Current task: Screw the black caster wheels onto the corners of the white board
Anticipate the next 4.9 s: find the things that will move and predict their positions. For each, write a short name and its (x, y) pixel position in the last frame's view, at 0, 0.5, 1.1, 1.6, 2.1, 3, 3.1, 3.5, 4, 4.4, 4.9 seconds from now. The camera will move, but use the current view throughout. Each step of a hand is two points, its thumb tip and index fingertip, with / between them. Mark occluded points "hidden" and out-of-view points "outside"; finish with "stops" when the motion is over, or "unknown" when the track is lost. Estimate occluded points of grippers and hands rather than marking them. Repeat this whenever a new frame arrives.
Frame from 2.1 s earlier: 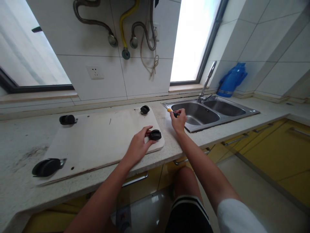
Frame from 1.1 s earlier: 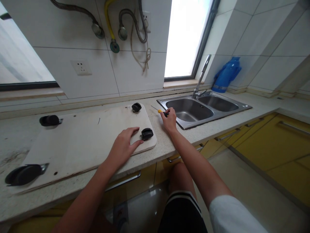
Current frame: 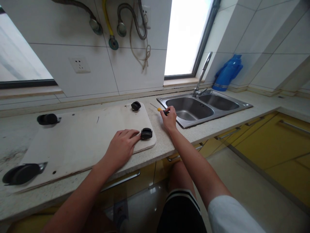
yellow and black screwdriver: (161, 111) (161, 111) (162, 111) (162, 110) (169, 106) (137, 115) (137, 115) (138, 115) (137, 117) (134, 116) (136, 118)
left hand: (132, 141)/(142, 138) (140, 139)/(141, 137) (141, 138)/(142, 138) (140, 140)/(141, 136) (138, 140)/(141, 139) (135, 143)/(140, 139) stops
right hand: (162, 111)/(166, 112) (162, 111)/(166, 112) (162, 111)/(167, 112) (162, 110)/(169, 110) (176, 98)/(183, 98) (130, 104)/(129, 96) (130, 104)/(129, 96) (131, 104)/(130, 96) (131, 105)/(131, 101) (129, 103)/(124, 97) (129, 104)/(124, 97)

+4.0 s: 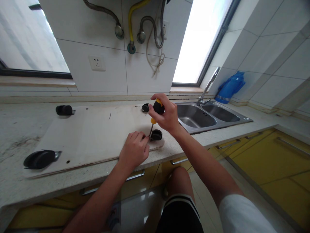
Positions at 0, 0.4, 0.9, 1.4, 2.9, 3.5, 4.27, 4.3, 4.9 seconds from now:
right hand: (150, 106)/(150, 102) (150, 104)/(145, 98) (151, 105)/(146, 98) (154, 105)/(146, 98) (151, 115)/(147, 107) (145, 116)/(150, 104) (153, 119)/(153, 108) (153, 119)/(152, 107) (149, 117)/(155, 108)

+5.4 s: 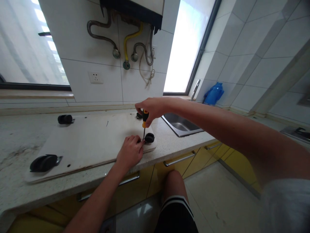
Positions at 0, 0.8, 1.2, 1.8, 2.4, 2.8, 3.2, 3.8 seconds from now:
yellow and black screwdriver: (145, 123) (153, 109) (163, 118) (165, 124) (165, 127) stops
left hand: (140, 145)/(145, 142) (139, 145)/(144, 141) (138, 146)/(143, 140) (139, 145)/(143, 142) (143, 141)/(142, 139) (146, 143)/(146, 129) (95, 122)/(92, 117) (54, 134)/(52, 134)
right hand: (144, 127)/(143, 116) (148, 101)/(157, 102) (164, 118)/(165, 118) (166, 126)/(167, 125) (165, 130)/(168, 128) (165, 130)/(168, 128) (163, 128)/(163, 124) (149, 127)/(146, 121)

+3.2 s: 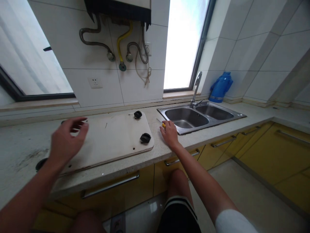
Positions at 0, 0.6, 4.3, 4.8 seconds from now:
white board with caster wheels: (102, 140) (102, 140) (107, 131) (108, 129)
left hand: (88, 125)/(87, 121) (57, 138)/(57, 139) unknown
right hand: (162, 127)/(162, 123) (148, 127)/(145, 121) (144, 120)/(145, 120) (144, 120)/(147, 121)

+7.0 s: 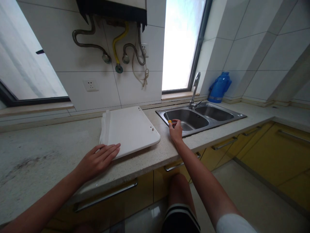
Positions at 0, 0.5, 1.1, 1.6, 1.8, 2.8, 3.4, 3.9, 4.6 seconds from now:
white board with caster wheels: (129, 128) (136, 126) (145, 120) (145, 122) (145, 121) (143, 120) stops
left hand: (110, 155)/(121, 151) (131, 145)/(137, 140) (141, 136)/(147, 131) (145, 138)/(149, 133) (144, 137)/(148, 131) (130, 145)/(136, 139) (120, 148)/(125, 139) stops

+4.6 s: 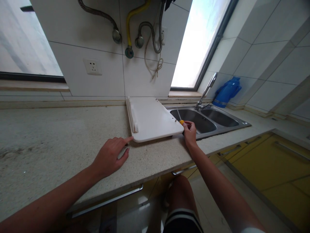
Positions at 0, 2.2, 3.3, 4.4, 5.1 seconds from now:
yellow and black screwdriver: (182, 122) hidden (178, 124) (176, 128) (176, 128)
white board with caster wheels: (151, 117) (151, 118) (149, 118) (133, 125) (112, 127)
left hand: (127, 148)/(133, 139) (129, 147)/(134, 134) (125, 144)/(131, 137) (123, 143)/(131, 135) (99, 150)/(111, 138)

